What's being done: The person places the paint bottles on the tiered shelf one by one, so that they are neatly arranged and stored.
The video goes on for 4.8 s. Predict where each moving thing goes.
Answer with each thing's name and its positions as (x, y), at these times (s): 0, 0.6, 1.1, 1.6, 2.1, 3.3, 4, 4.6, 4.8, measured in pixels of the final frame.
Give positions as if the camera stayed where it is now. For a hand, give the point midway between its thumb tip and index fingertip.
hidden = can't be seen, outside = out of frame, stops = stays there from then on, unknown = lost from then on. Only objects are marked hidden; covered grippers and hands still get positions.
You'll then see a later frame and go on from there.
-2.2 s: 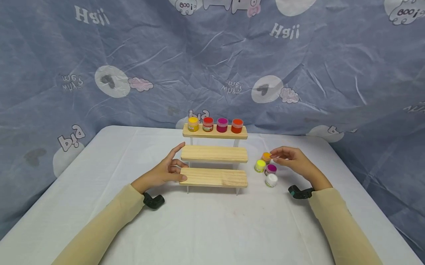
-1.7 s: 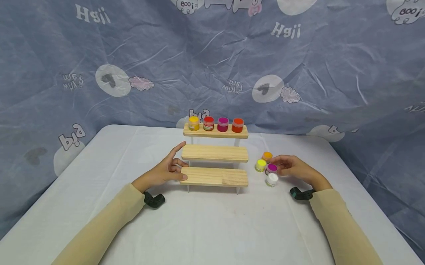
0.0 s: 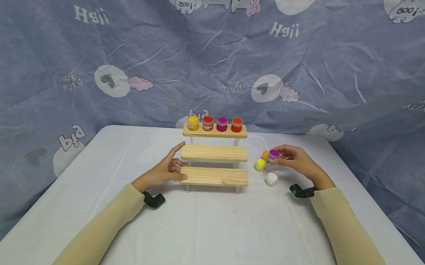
purple paint jar: (273, 156) (262, 153) (247, 153) (226, 150) (209, 149) (191, 146) stops
right hand: (277, 156) (267, 154) (252, 155) (231, 151) (214, 149) (195, 147) (206, 150) (236, 149) (247, 148)

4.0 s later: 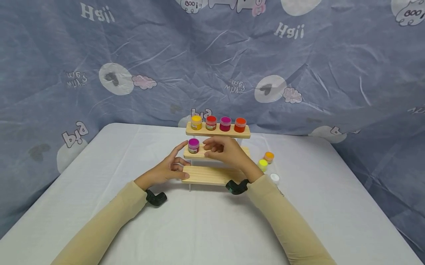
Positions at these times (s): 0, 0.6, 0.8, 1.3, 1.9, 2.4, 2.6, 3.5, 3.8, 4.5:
white paint jar: (274, 179) (274, 179) (274, 179) (274, 179) (274, 179) (274, 179) (274, 178) (267, 167) (261, 164) (234, 152)
right hand: (209, 149) (239, 149) (250, 148) (276, 158) (281, 175) (279, 180) (279, 179) (272, 169) (265, 165) (239, 153)

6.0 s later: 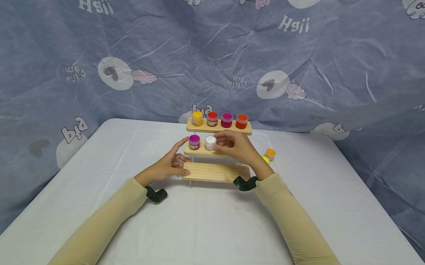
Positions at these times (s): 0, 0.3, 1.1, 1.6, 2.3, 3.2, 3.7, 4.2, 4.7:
orange paint jar: (270, 155) (270, 155) (270, 155) (270, 155) (270, 155) (271, 155) (273, 151) (271, 143) (263, 141)
right hand: (218, 143) (224, 144) (254, 143) (273, 140) (280, 148) (274, 154) (278, 148) (276, 141) (268, 140)

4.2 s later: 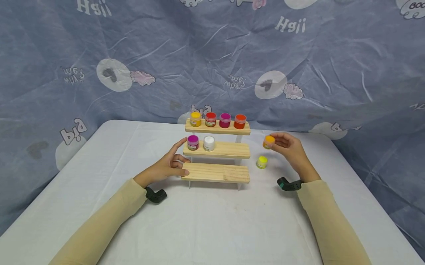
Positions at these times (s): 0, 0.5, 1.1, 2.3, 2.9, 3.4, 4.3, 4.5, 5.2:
orange paint jar: (269, 142) (261, 141) (247, 145) (224, 144) stops
right hand: (274, 140) (266, 139) (252, 143) (229, 142) (239, 144) (255, 145) (267, 154) (267, 158) (266, 162)

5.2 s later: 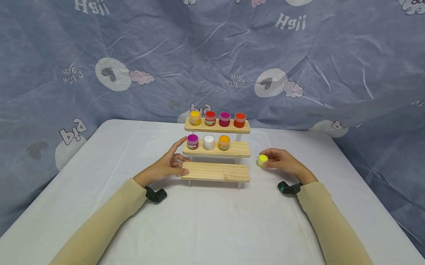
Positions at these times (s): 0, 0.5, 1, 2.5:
lemon yellow paint jar: (262, 160) (263, 159) (262, 152) (242, 146)
right hand: (266, 161) (267, 159) (266, 151) (247, 144)

